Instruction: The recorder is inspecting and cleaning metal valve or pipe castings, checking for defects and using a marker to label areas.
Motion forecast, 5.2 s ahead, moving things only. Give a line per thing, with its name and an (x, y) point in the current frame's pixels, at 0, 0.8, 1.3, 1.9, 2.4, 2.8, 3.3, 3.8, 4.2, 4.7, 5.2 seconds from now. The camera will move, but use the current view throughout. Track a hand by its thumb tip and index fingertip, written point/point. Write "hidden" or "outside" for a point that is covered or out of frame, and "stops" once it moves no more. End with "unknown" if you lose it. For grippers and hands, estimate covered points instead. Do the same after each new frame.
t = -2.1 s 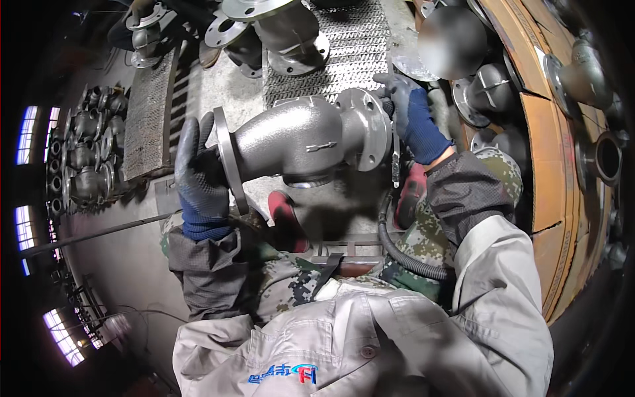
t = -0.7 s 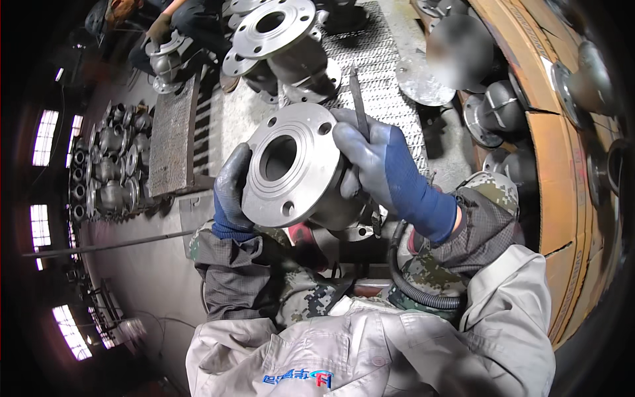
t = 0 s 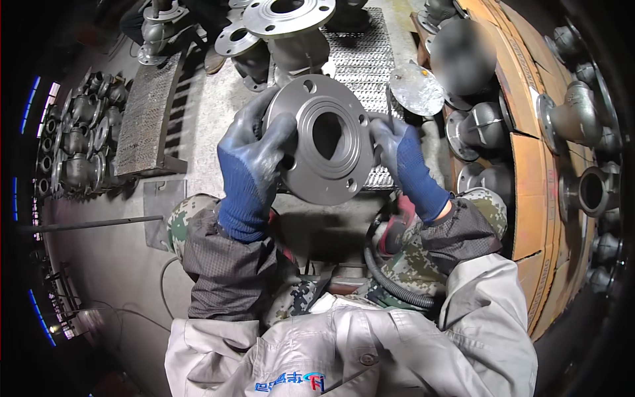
gray flanged valve casting: (319, 141) (334, 155) (332, 147) (306, 166) (304, 136) (303, 150) (297, 155) (300, 138) (301, 157) (306, 142) (334, 148)
thin flat metal scraper: (390, 124) (427, 136) (423, 133) (381, 200) (387, 186) (391, 176) (396, 163) (403, 156) (408, 150) (415, 143) (425, 129)
left hand: (291, 116)/(275, 91) (254, 133)/(278, 134) (254, 118)/(279, 118) (234, 149)/(239, 126) (239, 127)/(233, 96) (224, 132)/(236, 126) (185, 134)/(215, 123) (243, 120)/(247, 121) (217, 136)/(234, 137) (195, 126)/(208, 114) (266, 109)/(291, 92)
right hand: (378, 120)/(369, 112) (413, 136)/(403, 129) (413, 124)/(402, 118) (367, 143)/(367, 130) (385, 132)/(378, 142) (382, 130)/(373, 142) (388, 118)/(371, 127) (386, 131)/(373, 140) (389, 130)/(378, 142) (414, 98)/(392, 103) (375, 157)/(377, 115)

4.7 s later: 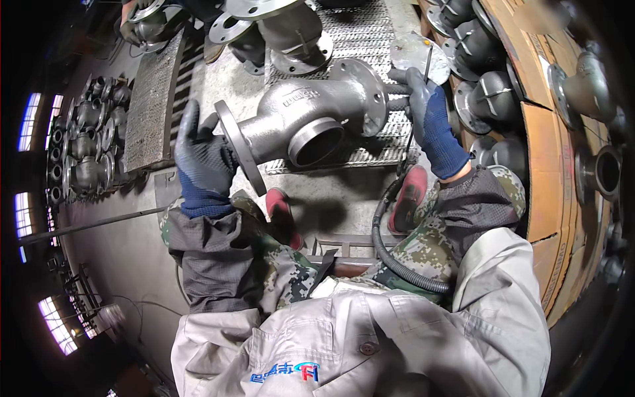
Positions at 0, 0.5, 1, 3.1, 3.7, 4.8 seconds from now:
gray flanged valve casting: (303, 119) (324, 122) (359, 102) (608, 252) (598, 248) (598, 248)
gray flanged valve casting: (288, 30) (288, 30) (288, 30) (288, 30) (283, 6) (289, 104)
thin flat metal scraper: (419, 114) (427, 98) (436, 80) hidden hidden hidden
left hand: (188, 115)/(201, 102) (243, 88)/(271, 69) (305, 95)/(301, 69) unknown
right hand: (413, 67)/(391, 74) (371, 129)/(367, 84) (419, 82)/(414, 66) unknown

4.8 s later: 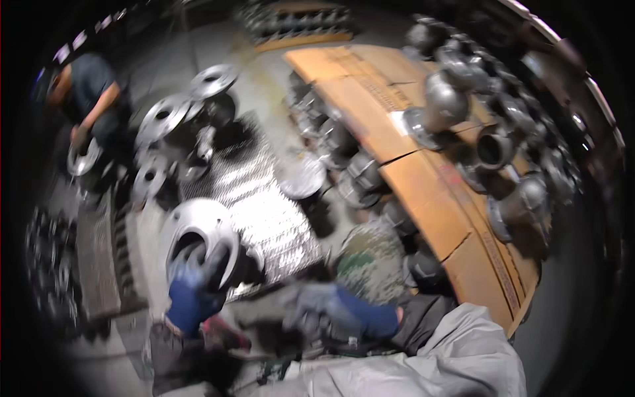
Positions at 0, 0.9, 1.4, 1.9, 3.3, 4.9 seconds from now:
gray flanged valve casting: (210, 248) (273, 260) (235, 272) (226, 280) (212, 278) (201, 256)
thin flat metal scraper: hidden (285, 189) (250, 216) (281, 216) hidden (277, 255)
left hand: (221, 282)/(224, 248) (214, 248)/(215, 233) (179, 255)/(187, 251) (205, 313)/(166, 271) (181, 314)/(177, 305) (164, 274)/(142, 256)
right hand: (305, 299)/(288, 302) (278, 205)/(278, 214) (232, 224)/(230, 231) (256, 201)/(242, 207) (265, 248)/(261, 243) (261, 237)/(258, 242)

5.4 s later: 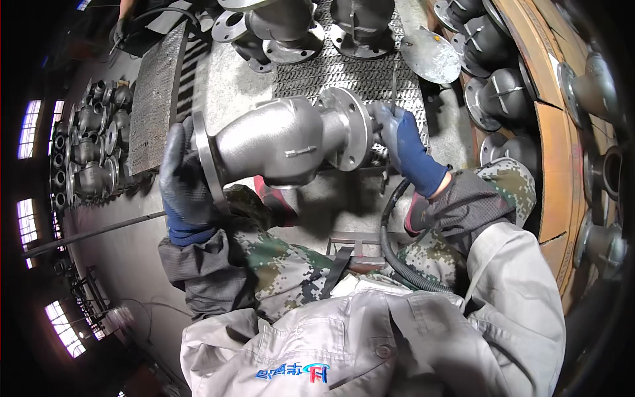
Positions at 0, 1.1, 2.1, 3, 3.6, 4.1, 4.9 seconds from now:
gray flanged valve casting: (283, 142) (300, 130) (345, 124) (330, 141) (306, 155) (306, 156) (304, 124)
thin flat metal scraper: (391, 124) (368, 89) hidden (437, 100) (392, 177) hidden hidden
left hand: (196, 149)/(184, 121) (237, 107)/(230, 73) (310, 83)/(326, 97) (263, 155)/(242, 120) (229, 163)/(204, 127) (229, 152)/(223, 124) (213, 126)/(221, 111)
right hand: (375, 104)/(364, 113) (339, 59)/(324, 71) (390, 114)/(374, 71) (418, 91)/(404, 88) (378, 107)/(372, 108) (388, 168)/(382, 163) (393, 117)/(382, 127)

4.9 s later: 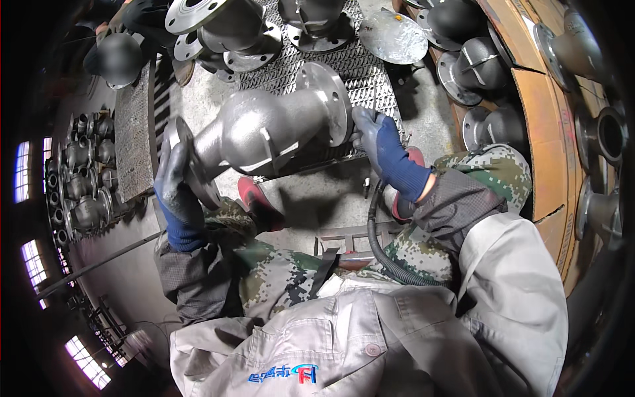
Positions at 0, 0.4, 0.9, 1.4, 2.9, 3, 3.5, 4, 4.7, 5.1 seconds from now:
gray flanged valve casting: (263, 132) (258, 156) (259, 131) (267, 131) (263, 161) stops
thin flat metal scraper: hidden hidden (380, 97) (365, 172) hidden hidden (361, 209) (370, 216) (367, 212) (375, 200)
left hand: (176, 151)/(183, 134) (164, 164)/(188, 159) (140, 162)/(163, 135) (217, 165)/(188, 132) (204, 195)/(174, 168) (205, 198)/(177, 174) (205, 195)/(180, 167) (181, 190)/(197, 171) (179, 192)/(194, 176) (207, 199)/(180, 171)
right hand: (356, 108)/(348, 119) (356, 105)/(342, 109) (362, 75)/(344, 80) (359, 105)/(352, 114) (340, 168)/(339, 141) (339, 174)/(338, 143) (340, 153)/(335, 137) (338, 165)/(331, 148) (347, 165)/(337, 151) (343, 147)/(324, 150)

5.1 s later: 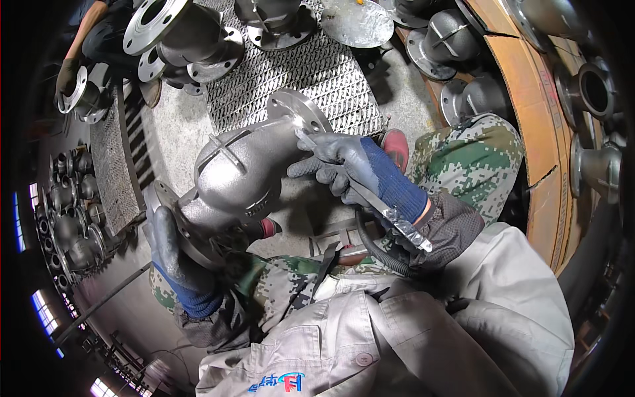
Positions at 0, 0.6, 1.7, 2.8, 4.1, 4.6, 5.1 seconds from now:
gray flanged valve casting: (240, 175) (240, 174) (238, 175) (242, 175) (242, 154) (216, 170) (247, 147)
thin flat metal scraper: (363, 192) (350, 205) (351, 208) (348, 207) (428, 136) hidden hidden
left hand: (190, 222)/(158, 197) (163, 224)/(172, 212) (157, 222)/(171, 197) (173, 226)/(164, 205) (151, 214)/(123, 178) (152, 215)/(132, 164) (183, 154)/(188, 130)
right hand: (321, 142)/(302, 149) (324, 162)/(307, 151) (322, 159)/(310, 158) (333, 167)/(314, 162) (438, 83)/(410, 58) (247, 175)/(246, 132) (305, 86)/(291, 63)

